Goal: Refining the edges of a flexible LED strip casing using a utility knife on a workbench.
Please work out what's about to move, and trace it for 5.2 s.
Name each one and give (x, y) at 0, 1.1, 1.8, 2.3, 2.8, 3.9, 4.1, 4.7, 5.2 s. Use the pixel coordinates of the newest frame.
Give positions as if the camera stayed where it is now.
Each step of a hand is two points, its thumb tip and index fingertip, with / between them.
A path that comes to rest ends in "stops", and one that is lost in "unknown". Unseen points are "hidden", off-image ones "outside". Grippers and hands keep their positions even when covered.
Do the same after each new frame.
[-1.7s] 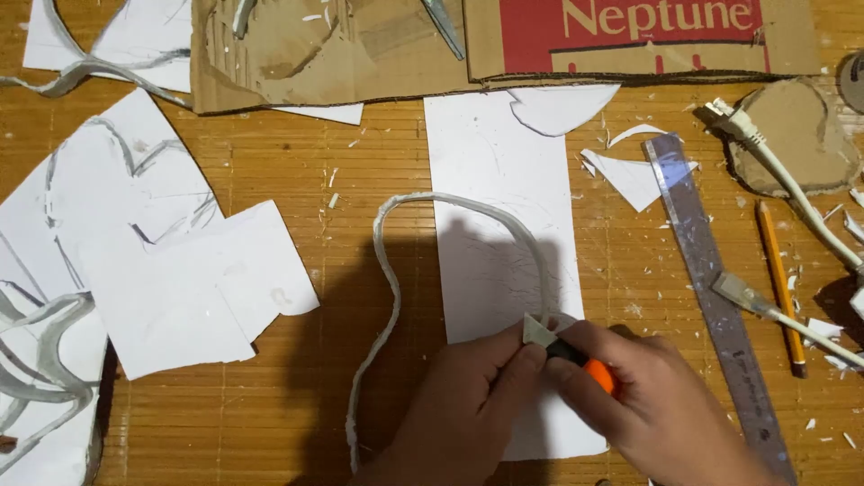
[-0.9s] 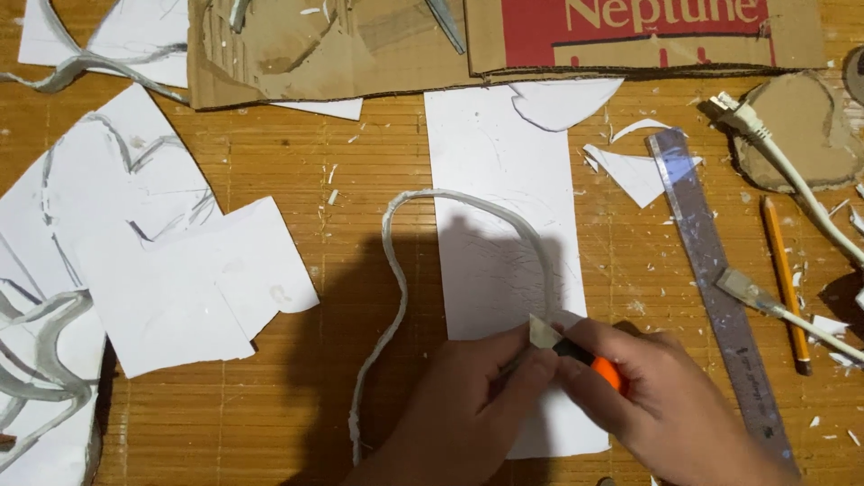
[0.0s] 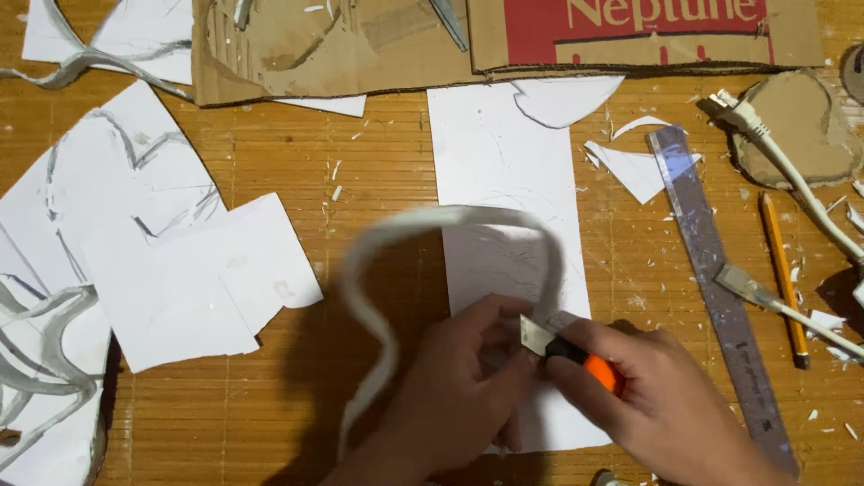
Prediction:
translucent white flexible LED strip casing: (374, 238) (341, 258) (407, 349) (345, 336) (337, 323) (401, 337) (391, 335) (383, 342) (381, 340)
orange and black utility knife: (598, 371) (653, 400) (741, 371) (718, 369) (731, 353) (698, 360) (736, 353) (657, 360) (647, 362)
left hand: (539, 348)/(549, 330) (555, 355)/(549, 308) (602, 403)/(606, 440) (568, 352)/(580, 333) (567, 372)/(557, 395) (568, 348)/(556, 411) (580, 371)/(575, 411) (568, 358)/(570, 383) (549, 334)/(562, 368)
right hand: (551, 371)/(565, 380) (597, 427)/(616, 434) (732, 407)/(716, 399) (701, 312)/(688, 341) (683, 314)/(691, 321) (624, 339)/(643, 365) (665, 314)/(666, 314) (579, 352)/(578, 341) (581, 340)/(576, 352)

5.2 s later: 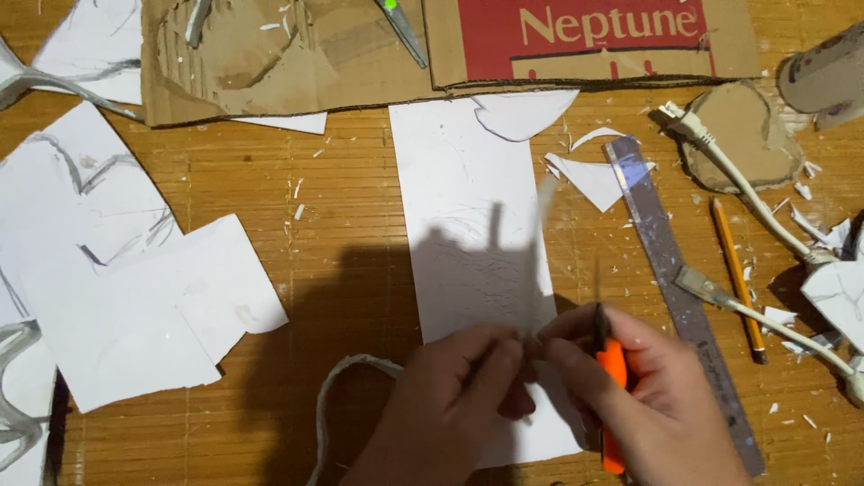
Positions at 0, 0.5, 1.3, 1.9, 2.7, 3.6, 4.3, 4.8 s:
orange and black utility knife: (612, 367) (586, 380) (584, 383) (566, 414) stops
left hand: (516, 346)/(530, 379) (521, 362)/(553, 312) (530, 386)/(516, 422) (527, 379)/(517, 415) (532, 377)/(520, 417) (533, 376)/(536, 403) (541, 382)/(580, 371) (535, 380)/(544, 405)
right hand: (549, 349)/(545, 362) (557, 376)/(551, 378) (541, 371)/(554, 421) (532, 369)/(557, 429) (539, 373)/(576, 432) (540, 373)/(568, 428) (546, 380)/(573, 438) (542, 375)/(585, 445)

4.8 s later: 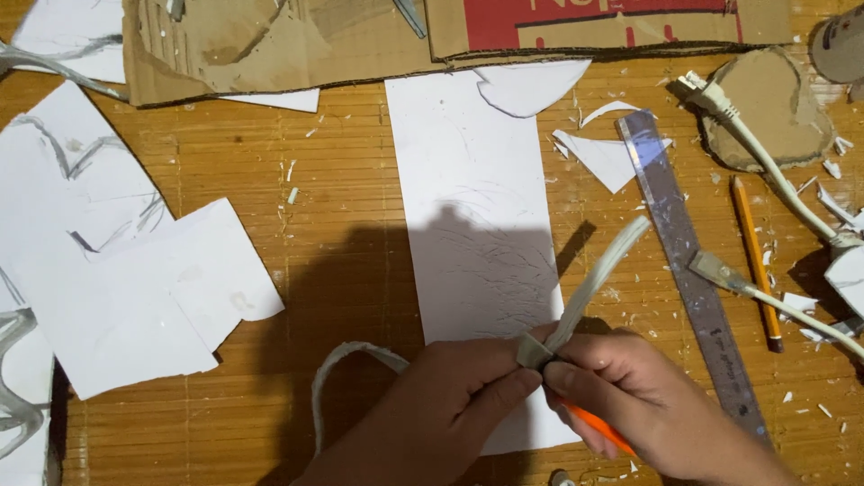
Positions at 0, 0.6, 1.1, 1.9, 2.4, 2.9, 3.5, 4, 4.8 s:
left hand: (536, 374)/(545, 399) (539, 371)/(558, 388) (539, 367)/(549, 393) (538, 361)/(557, 382) (535, 360)/(560, 370) (537, 360)/(553, 378) (539, 363)/(568, 366) (536, 355)/(561, 372) (535, 349)/(534, 383)
right hand: (544, 366)/(588, 438) (549, 364)/(588, 435) (550, 363)/(587, 430) (550, 362)/(570, 414) (549, 356)/(578, 414) (549, 360)/(585, 419) (544, 361)/(587, 433) (543, 354)/(575, 421) (546, 354)/(577, 417)

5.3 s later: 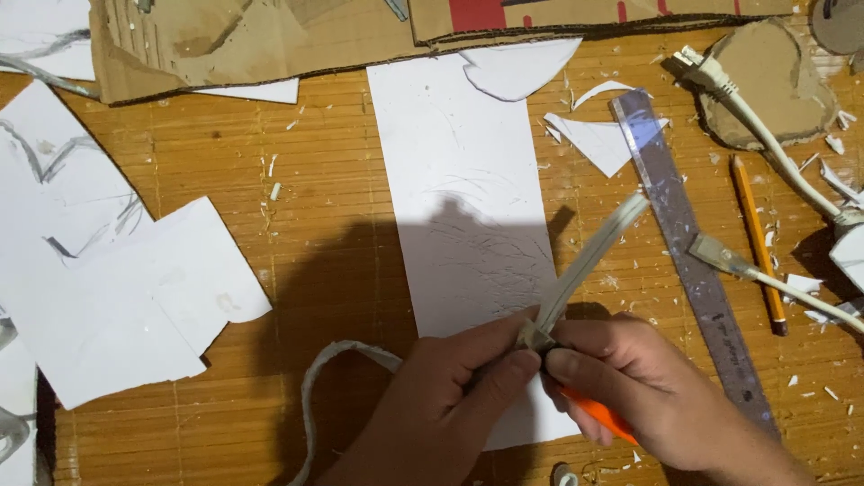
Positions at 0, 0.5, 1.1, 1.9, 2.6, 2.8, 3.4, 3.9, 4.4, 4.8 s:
translucent white flexible LED strip casing: (332, 348) (332, 349) (335, 349) (341, 349) (349, 351) (350, 351) (362, 349) stops
orange and black utility knife: (578, 400) (577, 397) (574, 401) (566, 401) (561, 391) (557, 392) (556, 364) (553, 360) (548, 357) (551, 365)
left hand: (534, 356)/(554, 369) (531, 351)/(538, 382) (531, 355)/(542, 383) (524, 353)/(524, 388) (525, 349)/(549, 370) (521, 354)/(535, 384) (532, 354)/(560, 389) (533, 355)/(570, 365) (515, 351)/(498, 402) (518, 354)/(505, 406)
right hand: (547, 356)/(581, 417) (546, 355)/(577, 413) (546, 358)/(570, 418) (543, 357)/(563, 422) (542, 361)/(558, 419) (542, 362)/(559, 419) (542, 369)/(576, 428) (543, 370)/(568, 428) (542, 365)/(569, 418) (539, 365)/(573, 425)

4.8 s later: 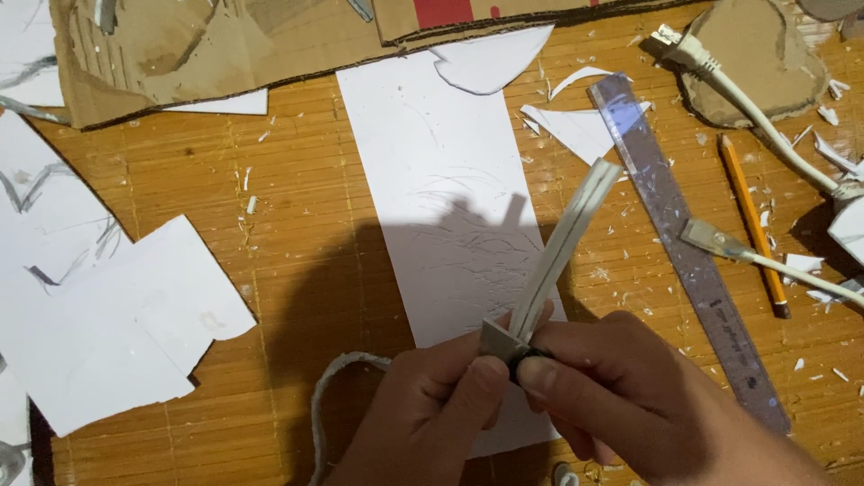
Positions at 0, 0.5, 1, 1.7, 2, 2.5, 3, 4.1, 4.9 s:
translucent white flexible LED strip casing: (340, 362) (346, 359) (338, 358) (331, 364) (334, 360) (332, 357) (346, 354) (345, 358) (288, 344)
orange and black utility knife: (535, 367) (540, 402) (564, 383) (629, 325) (632, 365) (635, 355) (655, 324) (684, 323) (674, 330)
left hand: (498, 359)/(490, 413) (490, 355)/(490, 412) (499, 340)/(491, 404) (518, 355)/(514, 399) (548, 400)/(551, 438) (518, 345)/(543, 412) (520, 340)/(499, 432) unknown
right hand: (520, 369)/(561, 429) (521, 367)/(549, 426) (542, 341)/(569, 416) (564, 300)/(572, 321) (582, 307)/(608, 347) (545, 350)/(570, 350) (583, 292)/(613, 339) (610, 288)/(614, 273) (590, 309)/(598, 300)

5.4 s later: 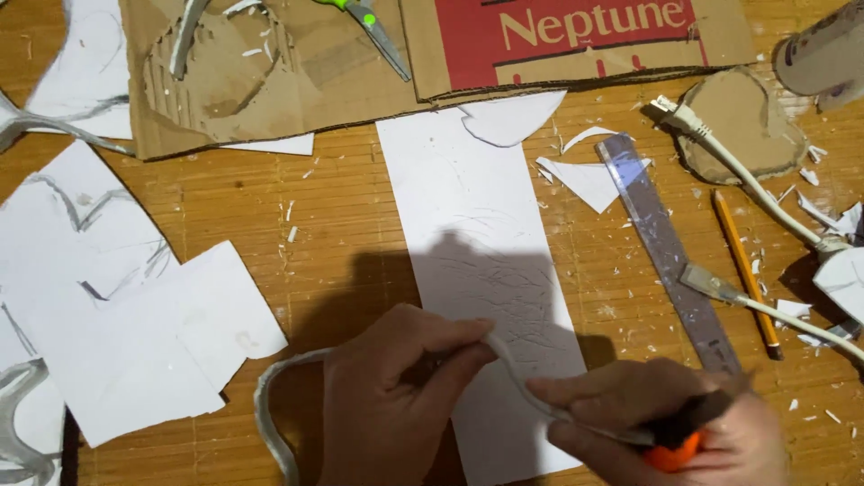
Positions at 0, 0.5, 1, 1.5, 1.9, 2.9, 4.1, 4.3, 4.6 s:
translucent white flexible LED strip casing: (270, 373) (287, 295) (384, 213) (401, 219) (413, 222) (417, 221) (424, 223) stops
orange and black utility knife: (675, 443) (632, 405) (600, 377) (560, 395) (601, 398) (595, 391) (571, 385) (590, 395) (600, 398)
left hand: (490, 345)/(487, 328) (508, 355)/(539, 363) (495, 347)/(502, 397) (528, 381)/(536, 336) (548, 400)/(581, 367) (532, 396)/(545, 364) (531, 385)/(564, 348) (536, 387)/(568, 347) (542, 393)/(573, 347)
right hand: (549, 421)/(568, 411) (564, 450)/(545, 425) (579, 377)/(568, 400) (548, 398)/(559, 426) (553, 394)/(579, 420) (546, 391)/(591, 422) (544, 392)/(596, 431) (547, 397)/(590, 436) (549, 397)/(558, 423)

